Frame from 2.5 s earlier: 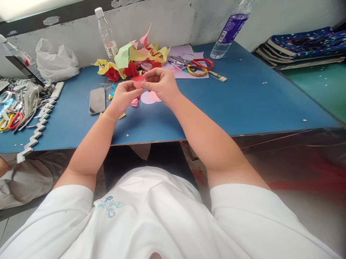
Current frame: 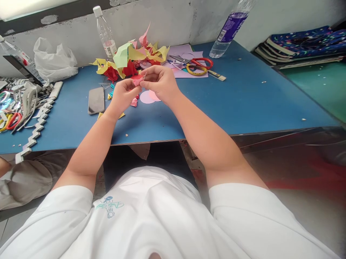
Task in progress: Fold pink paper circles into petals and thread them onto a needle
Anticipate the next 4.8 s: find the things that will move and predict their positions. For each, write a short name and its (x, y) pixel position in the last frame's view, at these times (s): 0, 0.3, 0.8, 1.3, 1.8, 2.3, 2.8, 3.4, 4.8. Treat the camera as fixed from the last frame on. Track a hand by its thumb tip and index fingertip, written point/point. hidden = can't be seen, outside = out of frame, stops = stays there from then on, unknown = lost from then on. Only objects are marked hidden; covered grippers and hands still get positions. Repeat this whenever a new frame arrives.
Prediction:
right hand: (132, 83)/(142, 75) (134, 85)/(143, 76) (132, 88)/(144, 79) (131, 90)/(145, 79) (135, 88)/(141, 77) (134, 88)/(143, 77) (134, 89)/(140, 81) (133, 88)/(143, 81) (131, 86)/(145, 82)

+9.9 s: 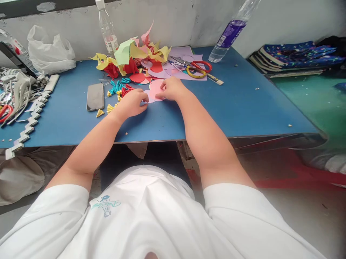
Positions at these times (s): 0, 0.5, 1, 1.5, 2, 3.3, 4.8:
pink paper circle: (157, 89) (157, 91) (158, 93) (159, 97) (160, 95) (158, 98) (140, 105)
left hand: (145, 105)/(147, 104) (141, 104)/(144, 108) (98, 98)/(89, 92) (103, 104)/(100, 105) (102, 104)/(97, 103) (96, 99)/(91, 97) (137, 125)/(143, 120)
right hand: (156, 97)/(161, 94) (158, 96)/(160, 91) (162, 97)/(160, 95) (163, 103)/(160, 102) (164, 101)/(160, 99) (159, 106)/(157, 93) (149, 111)/(146, 119)

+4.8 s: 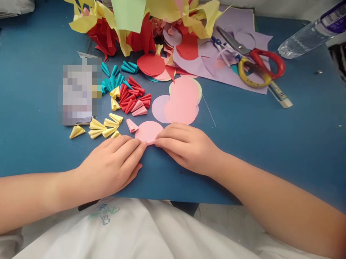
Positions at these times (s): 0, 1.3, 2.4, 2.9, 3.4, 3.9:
pink paper circle: (149, 133) (150, 132) (149, 133) (150, 134) (149, 135) (149, 140)
left hand: (138, 159)/(148, 149) (147, 168)/(149, 146) (148, 178)/(145, 145) (147, 177)/(141, 149) (139, 169)/(141, 155) (136, 170)/(144, 156)
right hand: (162, 140)/(153, 147) (158, 142)/(151, 143) (157, 148)/(149, 145) (164, 144)/(162, 147) (161, 141)/(157, 148) (156, 151)/(152, 159)

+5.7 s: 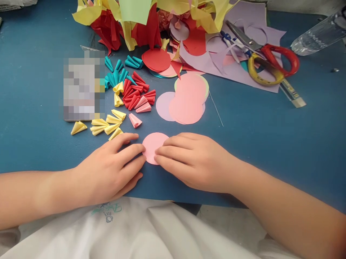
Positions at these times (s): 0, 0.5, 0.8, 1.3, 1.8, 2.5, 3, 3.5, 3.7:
left hand: (137, 167)/(144, 160) (138, 167)/(144, 161) (136, 165)/(149, 153) (137, 164)/(147, 151) (136, 164)/(146, 148) (140, 167)/(143, 148) (136, 166)/(144, 149) (136, 163)/(147, 148) (136, 164)/(150, 149)

